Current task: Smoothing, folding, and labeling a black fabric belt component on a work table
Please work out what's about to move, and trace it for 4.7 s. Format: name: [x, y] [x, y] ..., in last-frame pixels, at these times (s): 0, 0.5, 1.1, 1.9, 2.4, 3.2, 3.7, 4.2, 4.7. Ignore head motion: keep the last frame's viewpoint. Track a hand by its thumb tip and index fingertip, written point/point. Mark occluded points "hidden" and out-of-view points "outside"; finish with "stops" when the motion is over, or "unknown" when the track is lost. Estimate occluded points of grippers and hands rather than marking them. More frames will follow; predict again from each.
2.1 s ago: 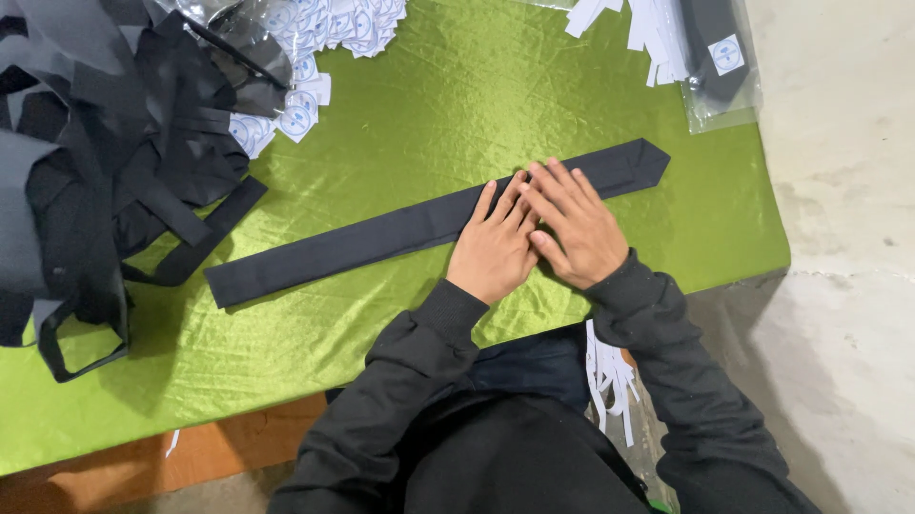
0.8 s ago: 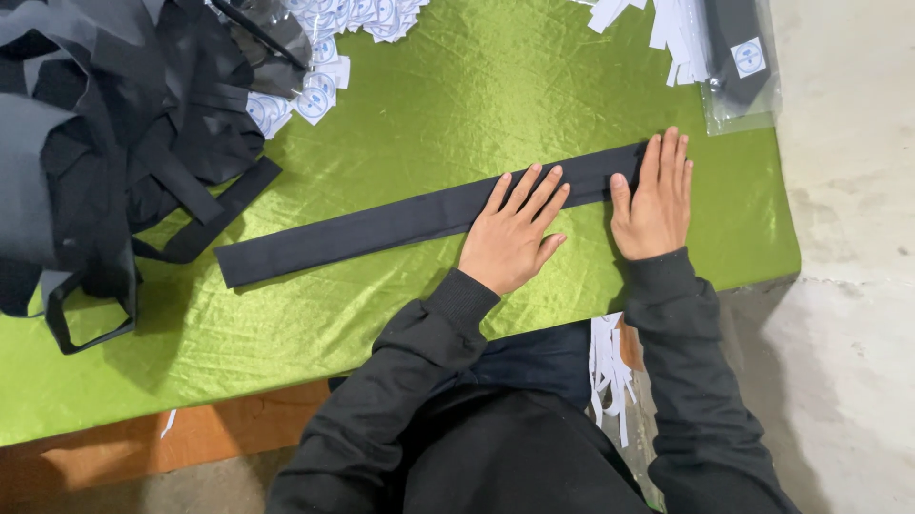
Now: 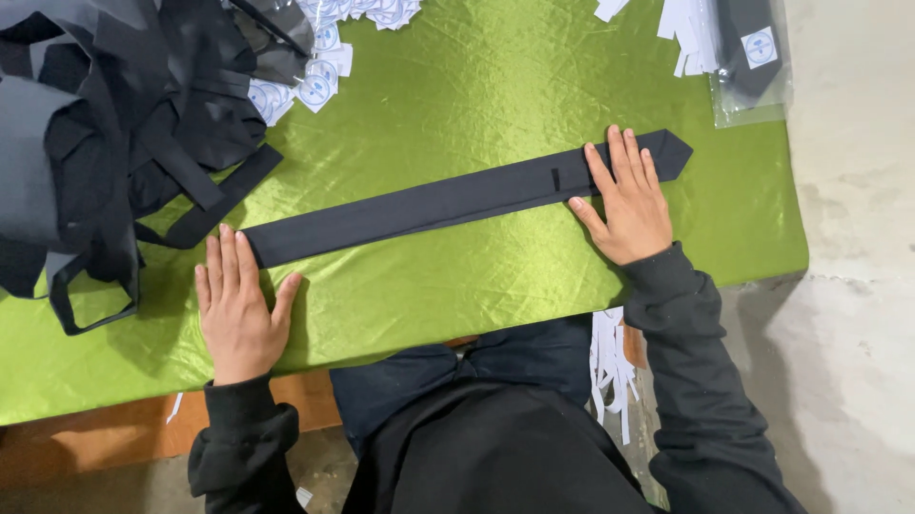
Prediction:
black fabric strip with pointed tip: [455, 200] [455, 200] [482, 196] [561, 172] [593, 166] [522, 183] [499, 177] [487, 189] [487, 189]
left hand: [301, 278]/[241, 235] [225, 254]/[214, 248] [317, 254]/[287, 240] [466, 238]/[482, 198] [460, 213]/[488, 198] [463, 306]/[454, 227] [502, 164]/[481, 129] [470, 196]/[442, 152] [352, 98]/[340, 93]
right hand: [569, 200]/[585, 146] [569, 203]/[594, 140] [394, 317]/[389, 257] [649, 143]/[666, 122] [502, 218]/[510, 177] [573, 103]/[597, 58] [500, 84]/[525, 37] [525, 71]/[535, 47] [525, 86]/[534, 80]

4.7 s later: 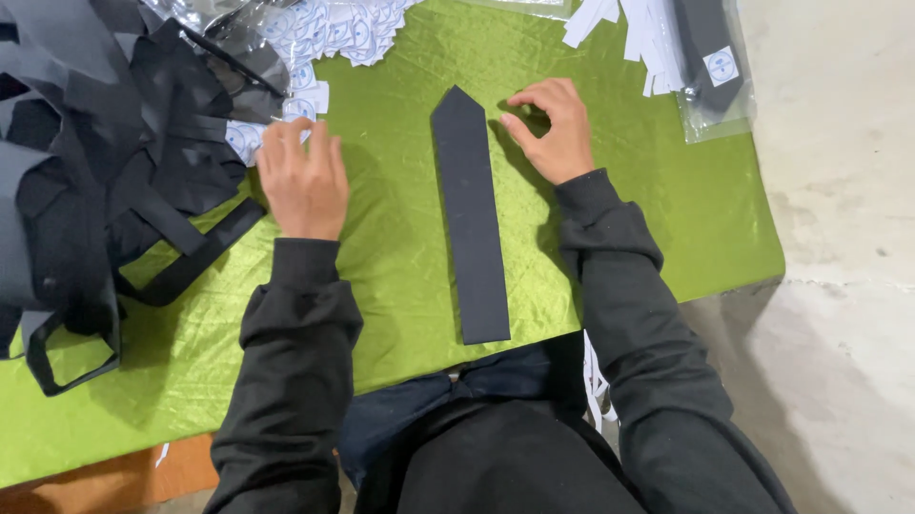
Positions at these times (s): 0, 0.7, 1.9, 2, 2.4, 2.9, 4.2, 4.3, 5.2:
white square label with blue logo: [297, 114] [297, 114] [306, 116] [306, 118] [459, 115] [459, 135] [471, 118] stops
left hand: [333, 135]/[320, 131] [454, 154]/[450, 140] [302, 103]/[305, 117] [303, 95]/[308, 111] [471, 123]/[466, 124] [463, 120]/[448, 108] [445, 135]/[440, 122] [446, 137]/[441, 125] [465, 142]/[443, 107]
right hand: [503, 115]/[512, 109] [482, 129]/[481, 111] [566, 76]/[561, 83] [564, 77]/[560, 83] [503, 110]/[500, 110] [487, 115]/[494, 129] [483, 117]/[498, 137] [479, 120]/[497, 137] [478, 132]/[479, 102]

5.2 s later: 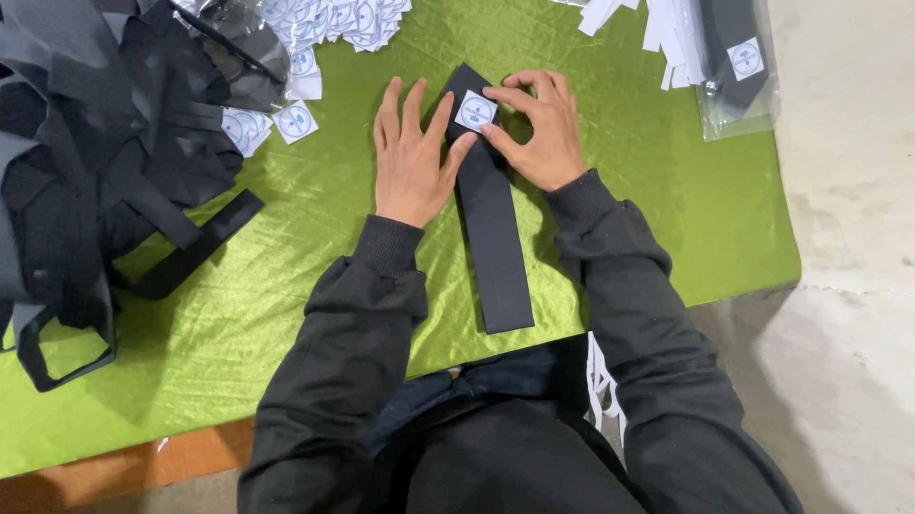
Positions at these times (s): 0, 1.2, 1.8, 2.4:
left hand: [470, 136]/[448, 98] [481, 150]/[444, 92] [449, 125]/[435, 92] [432, 118]/[435, 93]
right hand: [485, 125]/[486, 94] [470, 140]/[485, 99] [479, 136]/[468, 116] [502, 112]/[497, 102]

